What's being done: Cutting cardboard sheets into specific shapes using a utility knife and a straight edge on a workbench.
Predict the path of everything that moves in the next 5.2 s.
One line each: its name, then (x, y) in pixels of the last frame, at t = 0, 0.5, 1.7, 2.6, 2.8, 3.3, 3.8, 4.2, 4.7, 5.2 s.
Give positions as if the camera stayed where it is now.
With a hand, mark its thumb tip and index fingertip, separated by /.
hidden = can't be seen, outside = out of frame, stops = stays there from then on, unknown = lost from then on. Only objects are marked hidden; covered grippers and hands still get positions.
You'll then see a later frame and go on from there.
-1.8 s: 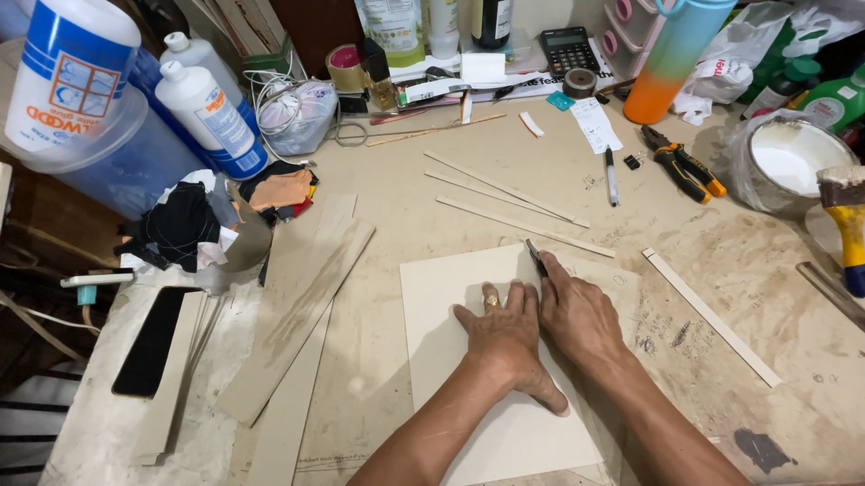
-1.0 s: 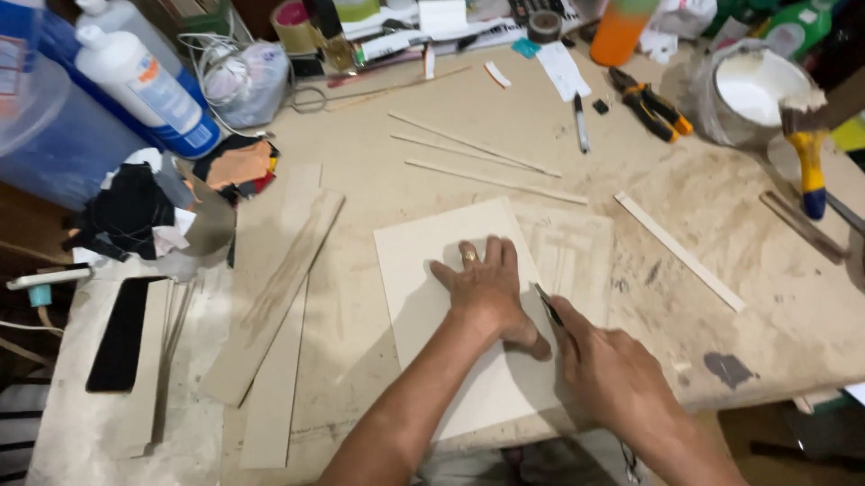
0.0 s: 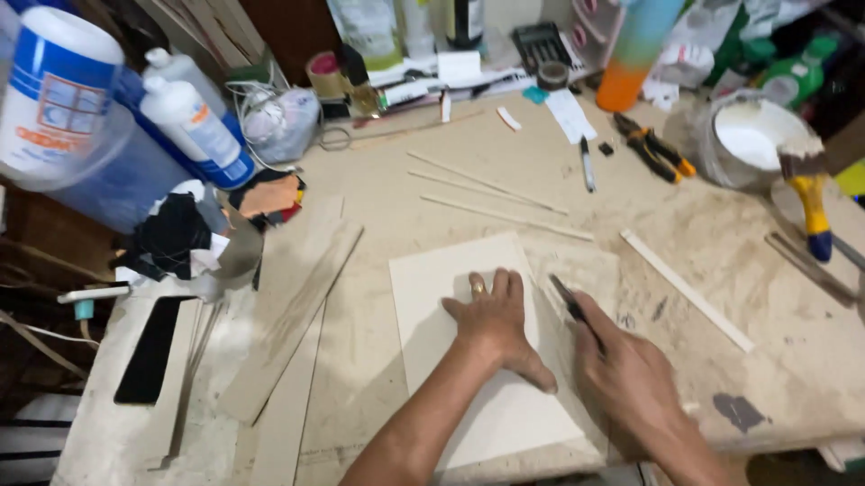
grey utility knife: (574, 308) (525, 254) (584, 410) (580, 300) (534, 258) (520, 248) (581, 409) (620, 479) (574, 362) (579, 401)
left hand: (553, 392)/(512, 271) (550, 389)/(516, 273) (553, 389)/(512, 269) (551, 391)/(515, 273) (553, 390)/(510, 281) (549, 386)/(511, 281) (551, 388)/(510, 268) (549, 389)/(511, 281) (551, 394)/(534, 277) (549, 391)/(534, 284)
right hand: (583, 333)/(576, 290) (533, 264)/(527, 238) (603, 451)/(584, 390) (588, 325)/(578, 285) (541, 271)/(534, 243) (530, 258)/(517, 247) (597, 440)/(587, 391) outside/(617, 450) (587, 382)/(575, 339) (592, 416)/(574, 374)

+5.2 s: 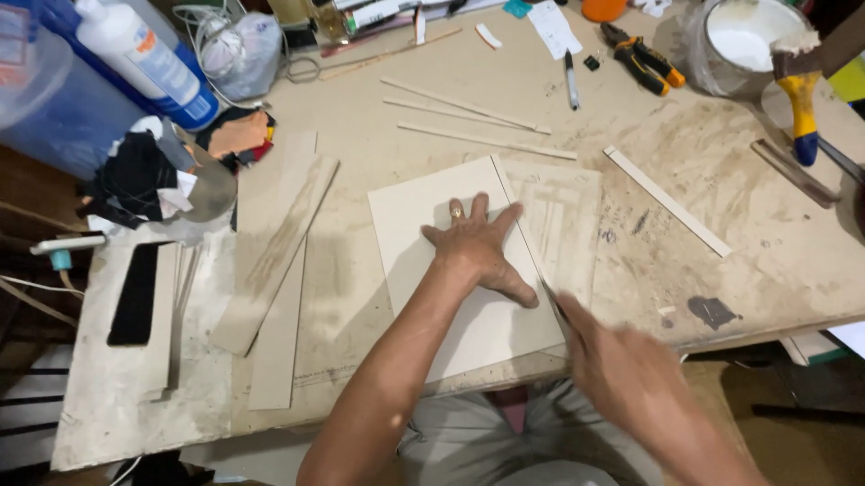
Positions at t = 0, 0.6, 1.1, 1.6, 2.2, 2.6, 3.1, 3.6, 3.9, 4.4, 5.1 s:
grey utility knife: (562, 315) (572, 299) (608, 137) (740, 166) (764, 188) (764, 188) (764, 188) (572, 258) (484, 290) (440, 341) (499, 454)
orange and black pliers: (641, 57) (641, 57) (641, 57) (641, 57) (641, 57) (641, 57) (641, 57) (641, 57) (641, 57) (628, 174) (606, 391)
cardboard gauge strip with marked end: (668, 201) (668, 201) (668, 201) (668, 201) (617, 311) (575, 318) (489, 368) (537, 311) (471, 304) (422, 364) outside
thin cardboard offcut strip: (530, 246) (533, 248) (509, 118) (490, 123) stops
left hand: (533, 306)/(519, 207) (535, 311)/(494, 196) (538, 314)/(490, 215) (413, 373)/(386, 332) (391, 362)/(368, 325) (402, 347)/(365, 312) (470, 315)/(487, 296) (577, 271)/(558, 256) (503, 289)/(521, 288) (442, 336)/(461, 367) outside/(516, 415)
right hand: (575, 329)/(559, 293) (547, 334)/(565, 282) (590, 164)/(606, 130) (718, 193)/(719, 180) (588, 320)/(579, 297) (577, 327)/(566, 297) (632, 249)/(628, 239) (591, 259)/(565, 233) (647, 125)/(657, 134) (611, 117)/(606, 112) (618, 417)/(592, 371)

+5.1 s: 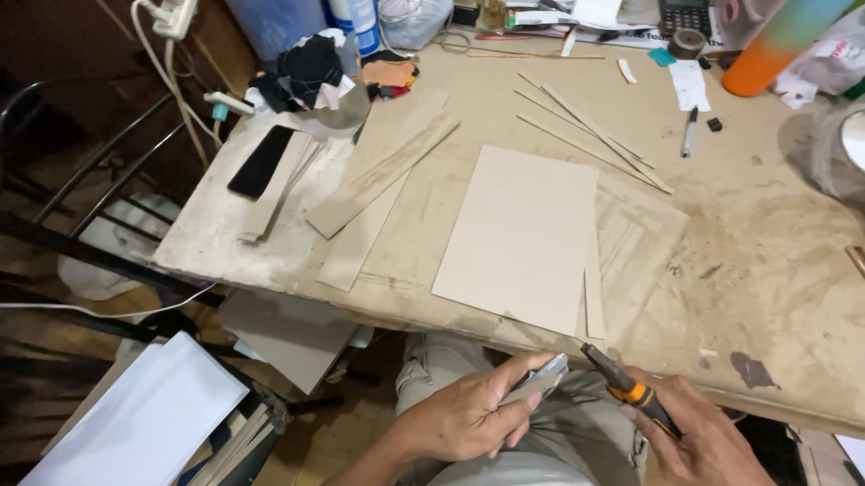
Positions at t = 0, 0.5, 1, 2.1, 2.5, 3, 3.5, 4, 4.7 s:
grey utility knife: (530, 382) (532, 387) (533, 389) (537, 392) (537, 394) (533, 392) (529, 406) (513, 364) (546, 353)
orange and black pliers: (631, 390) (624, 397) (628, 400) (628, 410) (624, 414) (620, 413) (609, 446) (563, 405) (808, 320)
cardboard gauge strip with marked end: (514, 396) (494, 384) (498, 382) (502, 381) (506, 379) (494, 382) (507, 388) (509, 353) (597, 345)
left hand: (531, 401)/(559, 355) (531, 407)/(561, 361) (531, 407)/(560, 366) (537, 412)/(564, 371) (535, 412)/(562, 373) (531, 412)/(558, 372) (528, 420)/(553, 398) (515, 382)/(537, 351) (555, 354)/(549, 379)
right hand: (632, 419)/(623, 372) (632, 427)/(615, 373) (636, 428)/(617, 373) (631, 438)/(615, 381) (627, 444)/(609, 388) (623, 444)/(609, 388) (594, 461)/(601, 485) (576, 422)/(556, 389) (786, 316)/(813, 310)

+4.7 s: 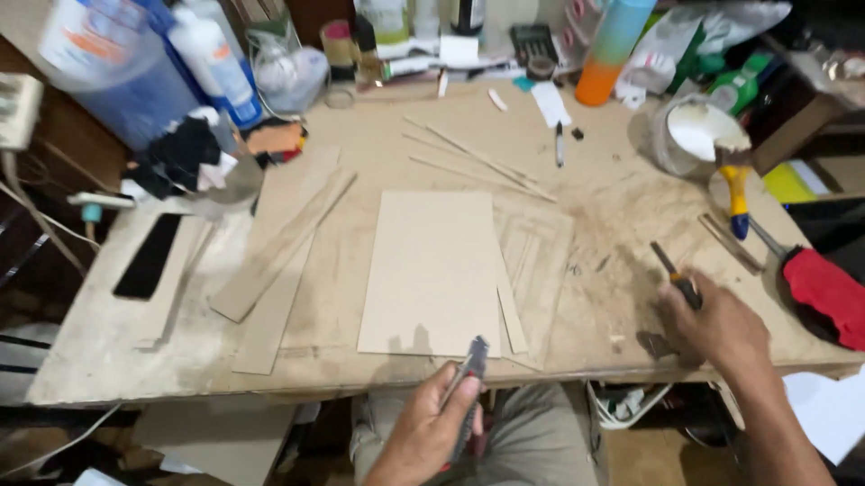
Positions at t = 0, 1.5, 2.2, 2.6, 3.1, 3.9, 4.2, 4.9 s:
grey utility knife: (468, 381) (631, 285) (669, 294) stops
large cardboard sheet: (432, 270) (432, 270) (436, 268) (425, 266) (408, 270) stops
orange and black pliers: (681, 283) (681, 261) stops
cardboard gauge strip with marked end: (450, 392) (483, 369) (564, 365) (570, 365) (603, 334) (605, 323) stops
left hand: (476, 379)/(478, 404) (462, 307)/(490, 313) (437, 341)/(356, 264) (389, 309)/(367, 285) (376, 316)/(335, 298) (382, 314)/(358, 289) stops
right hand: (665, 284)/(686, 273) (619, 297)/(645, 268) (511, 352)/(519, 329) (511, 349)/(522, 308) (557, 346)/(541, 326) stops

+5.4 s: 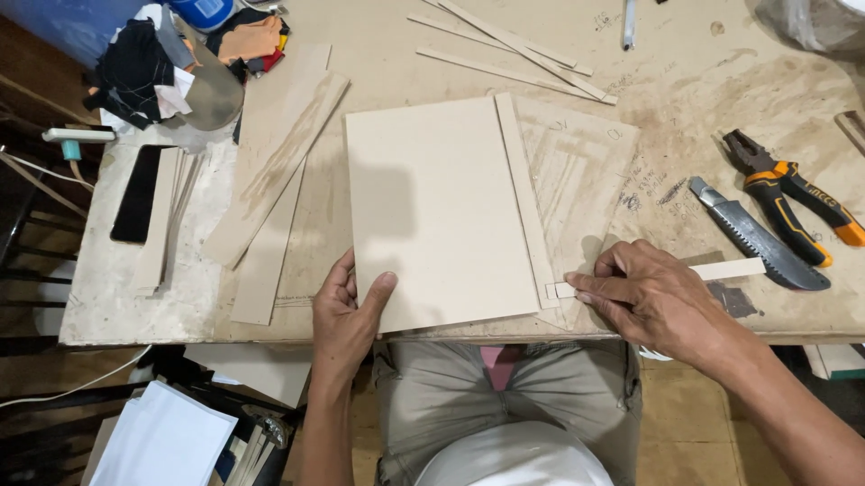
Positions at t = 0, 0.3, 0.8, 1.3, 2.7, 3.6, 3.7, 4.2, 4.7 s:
large cardboard sheet: (438, 211) (451, 208) (450, 207) (451, 207) (447, 206) (443, 197) stops
cardboard gauge strip with marked end: (655, 278) (655, 278) (655, 276) (655, 276) (654, 275) (591, 84) stops
left hand: (390, 277)/(352, 247) (404, 271)/(379, 238) (415, 276)/(363, 240) (434, 291)/(382, 233) (520, 292)/(532, 214) (522, 277)/(523, 224) (517, 277)/(524, 223) (515, 271)/(525, 221) (534, 274)/(525, 223)
right hand: (586, 297)/(567, 283) (585, 300)/(568, 282) (583, 296)/(568, 282) (583, 297)/(567, 284) (582, 295)/(564, 290) (537, 110)/(518, 100) stops

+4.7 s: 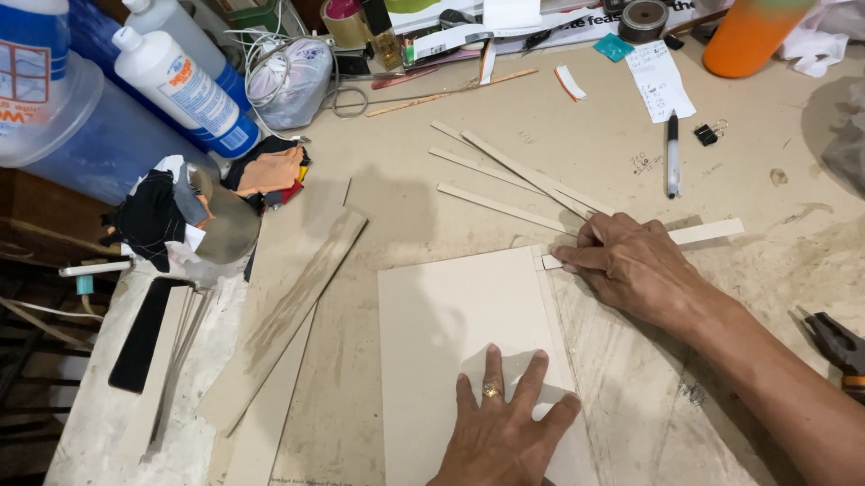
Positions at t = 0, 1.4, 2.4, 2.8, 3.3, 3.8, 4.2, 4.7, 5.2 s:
large cardboard sheet: (470, 381) (470, 382) (479, 383) (480, 386) (481, 384) (480, 385) (480, 385) (484, 398) (482, 398)
cardboard gauge strip with marked end: (639, 246) (640, 247) outside outside outside outside outside (767, 432) (654, 247)
left hand: outside/(568, 408) outside/(570, 406) outside/(576, 402) outside/(577, 398) outside/(577, 400) outside/(576, 399) outside/(576, 401) outside/(577, 393) outside/(550, 331)
right hand: (573, 269)/(554, 258) (573, 272)/(555, 260) outside/(648, 482) outside outside outside outside (678, 437)/(646, 406) (587, 266)/(568, 247)

